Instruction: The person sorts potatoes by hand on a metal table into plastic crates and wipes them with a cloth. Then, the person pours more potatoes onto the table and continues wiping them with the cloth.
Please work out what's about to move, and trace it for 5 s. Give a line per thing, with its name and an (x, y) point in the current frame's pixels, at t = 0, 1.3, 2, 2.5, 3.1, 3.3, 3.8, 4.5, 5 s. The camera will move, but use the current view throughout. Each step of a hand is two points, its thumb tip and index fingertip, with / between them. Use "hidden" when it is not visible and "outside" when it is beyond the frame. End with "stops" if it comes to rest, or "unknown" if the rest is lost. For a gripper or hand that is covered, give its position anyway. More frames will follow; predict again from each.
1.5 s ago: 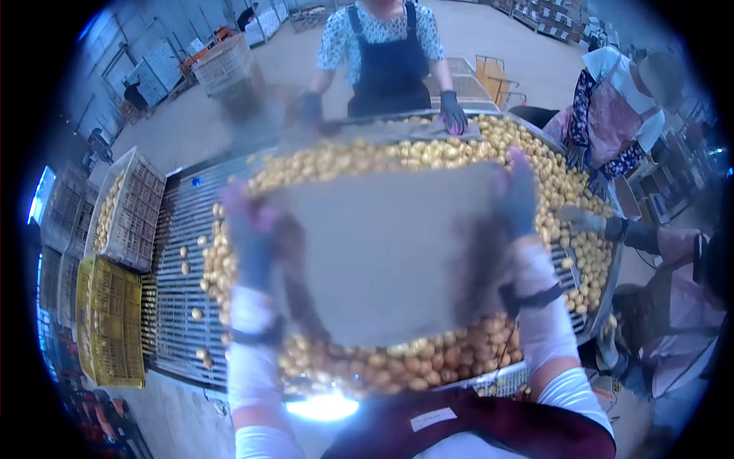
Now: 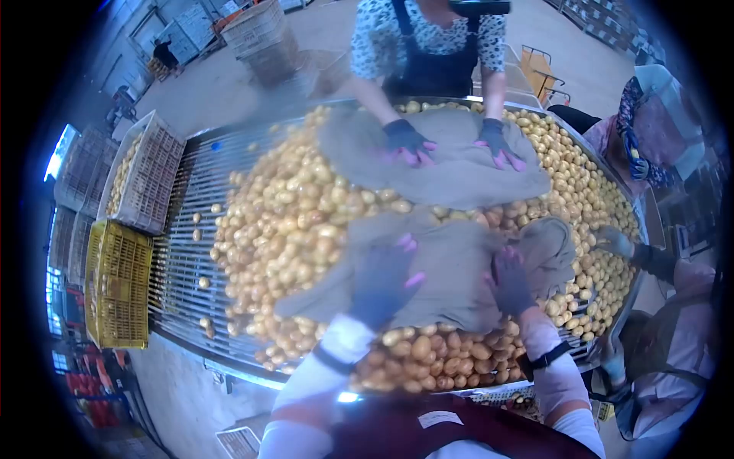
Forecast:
grey wiping cloth: (442, 273) (330, 255) (326, 249) (326, 253) (324, 311) (339, 300) (329, 272) (331, 282) (329, 279)
left hand: (419, 275)/(416, 242) (313, 278)/(297, 256) (315, 266)/(305, 262) (286, 263)/(286, 265) (285, 353)/(274, 340) (326, 329)/(312, 308) (304, 299)/(299, 277) (322, 328)/(318, 306) (313, 297)/(307, 278)
right hand: (483, 276)/(497, 251) (326, 270)/(327, 257) (328, 262)/(337, 242) (366, 276)/(366, 250) (428, 354)/(419, 318) (390, 336)/(390, 300) (344, 316)/(346, 287) (354, 340)/(347, 308) (340, 319)/(343, 304)

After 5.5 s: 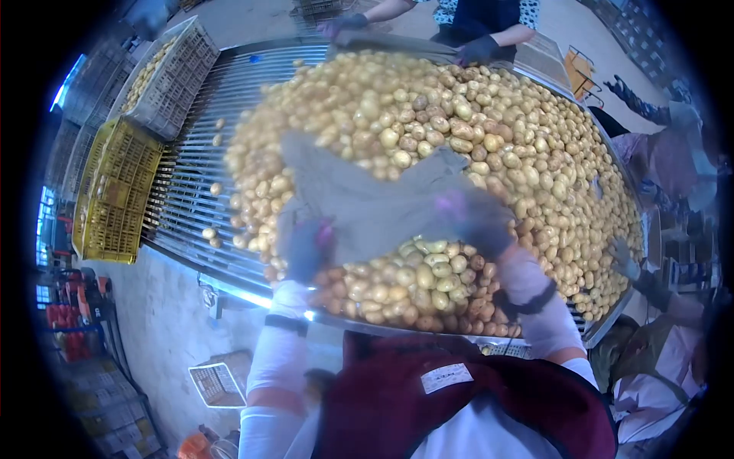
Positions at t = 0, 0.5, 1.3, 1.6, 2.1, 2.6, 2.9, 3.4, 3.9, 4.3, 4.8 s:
grey wiping cloth: (373, 209) (453, 269) (464, 247) (486, 220) (516, 205) (539, 219) (547, 218) (514, 238) (501, 242) (547, 232) (466, 137)
left hand: (330, 232)/(327, 223) (425, 283)/(425, 252) (446, 262)/(439, 228) (489, 207)/(483, 177) (498, 237)/(505, 206) (534, 230)/(524, 223) (525, 244)/(522, 231) (421, 251)/(423, 223) (418, 244)/(426, 222) (385, 220)/(385, 204) (422, 100)/(417, 81)
right hand: (441, 209)/(444, 204) (499, 304)/(511, 277) (488, 277)/(506, 249) (512, 225)/(530, 209) (527, 236)/(537, 219) (548, 223)/(559, 214) (542, 238)/(551, 227) (539, 246)/(542, 232) (570, 248)/(570, 245) (641, 260)/(643, 253) (495, 99)/(499, 92)

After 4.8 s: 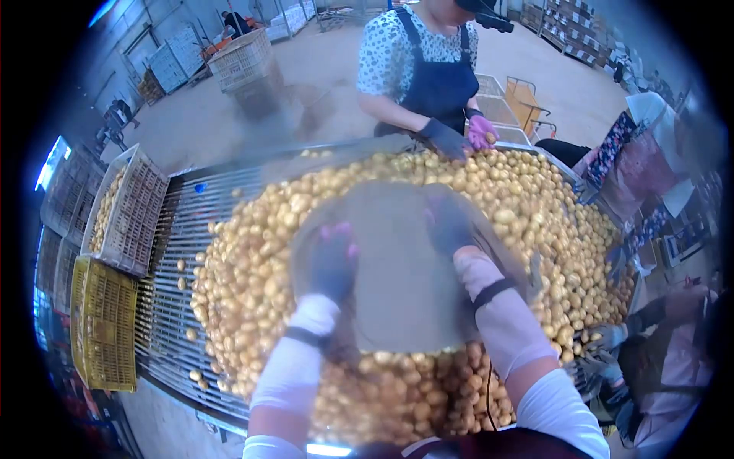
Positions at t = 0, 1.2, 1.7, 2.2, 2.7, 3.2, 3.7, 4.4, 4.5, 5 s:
grey wiping cloth: (404, 266) (459, 337) (485, 290) (461, 305) (411, 303) (423, 286) (432, 314) (316, 323) (280, 323) (270, 361)
left hand: (346, 242)/(338, 220) (473, 342)/(470, 318) (499, 279)/(498, 257) (470, 337)/(461, 316) (371, 327)/(358, 304) (386, 286)/(377, 265) (391, 336)/(385, 317) (136, 407)/(141, 362) (109, 409)/(104, 365) (306, 395)/(293, 381)
right hand: (429, 207)/(434, 194) (522, 295)/(529, 272) (538, 227)/(550, 213) (479, 318)/(474, 306) (395, 301)/(399, 304) (404, 279)/(407, 280) (432, 328)/(433, 323) (524, 351)/(534, 320) (540, 353)/(552, 328) (482, 403)/(484, 394)

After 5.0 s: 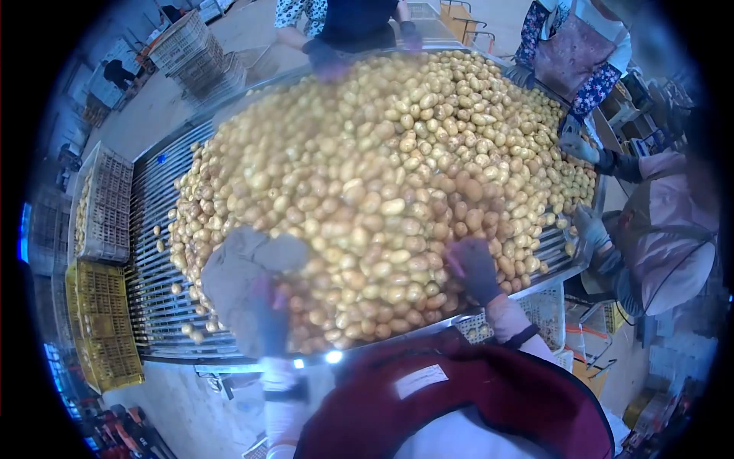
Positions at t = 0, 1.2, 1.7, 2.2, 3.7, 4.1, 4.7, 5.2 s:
small handful of potatoes: hidden (326, 307) (455, 325) (538, 375) hidden hidden hidden hidden
handful of yellow potatoes: hidden hidden hidden hidden (398, 304) (398, 311) (547, 388) hidden
left hand: (275, 289)/(260, 275) (325, 309)/(334, 291) (418, 290)/(431, 281) (236, 276)/(239, 258) (292, 321)/(277, 308) (409, 318)/(401, 286) (415, 285)/(429, 259) (421, 279)/(431, 263)
right hand: (453, 261)/(451, 249) (373, 254)/(364, 245) (449, 316)/(435, 304) (533, 353)/(540, 344) (397, 301)/(377, 288) (406, 294)/(382, 278) (557, 384)/(553, 373) (478, 271)/(481, 256)

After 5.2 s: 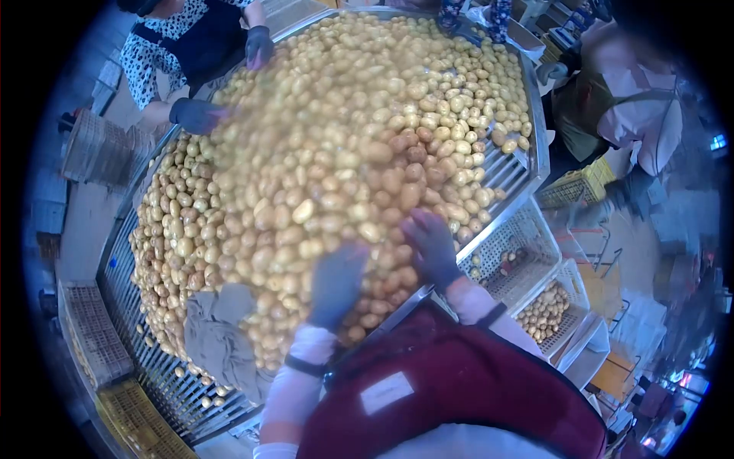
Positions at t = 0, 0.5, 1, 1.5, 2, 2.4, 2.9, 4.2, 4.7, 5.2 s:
yellow potato: hidden hidden (444, 230) (509, 281) hidden hidden hidden hidden hidden hidden
yellow potato: hidden hidden hidden hidden (368, 250) (298, 306) hidden hidden hidden hidden
left hand: (362, 271)/(364, 250) (345, 281)/(338, 263) (339, 279)/(332, 262) (481, 317)/(495, 296) (376, 254)/(372, 239) (309, 299)/(307, 292) (356, 254)/(362, 241) (338, 243)/(322, 215) stops
right hand: (418, 236)/(414, 220) (433, 165)/(434, 158) (433, 239)/(437, 224) (521, 313)/(517, 304) (510, 278)/(514, 263) (410, 220)/(404, 211) (388, 307)/(393, 294) (480, 232)/(492, 217) (435, 117)/(442, 108) (405, 144)/(407, 136)

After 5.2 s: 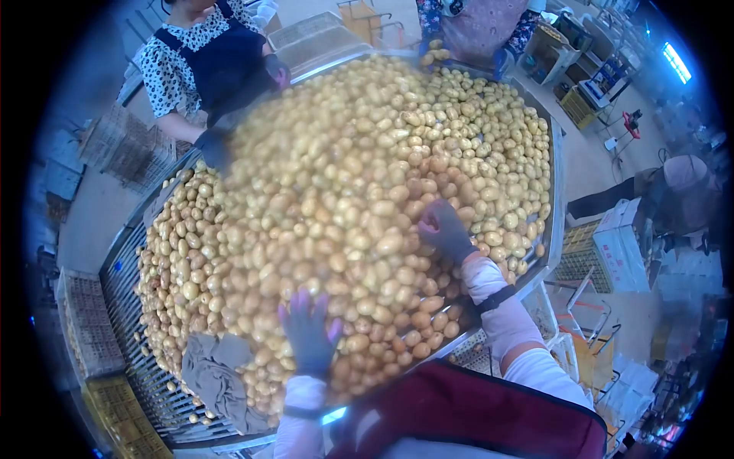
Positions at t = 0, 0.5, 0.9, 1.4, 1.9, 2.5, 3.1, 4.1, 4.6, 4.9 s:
handful of yellow potatoes: hidden hidden hidden hidden hidden (352, 337) (481, 348) hidden hidden hidden
yellow potato: hidden hidden hidden hidden hidden hidden hidden hidden (307, 368) (354, 376)
left hand: (338, 322)/(323, 296) (364, 339)/(360, 320) (336, 359)/(333, 340) (344, 332)/(345, 311) (338, 338)/(345, 322) (291, 348)/(287, 329) (370, 379)/(367, 359) (337, 334)/(328, 314) (320, 375)/(300, 355) (355, 385)/(343, 366)
right hand: (418, 230)/(422, 220) (405, 273)/(403, 246) (516, 329)/(520, 312) (498, 318)/(508, 306) (367, 278)/(372, 255) (348, 349)/(351, 328) (482, 357)/(472, 353) (372, 316)/(363, 302) (348, 323)/(352, 303) (370, 369)/(356, 362)

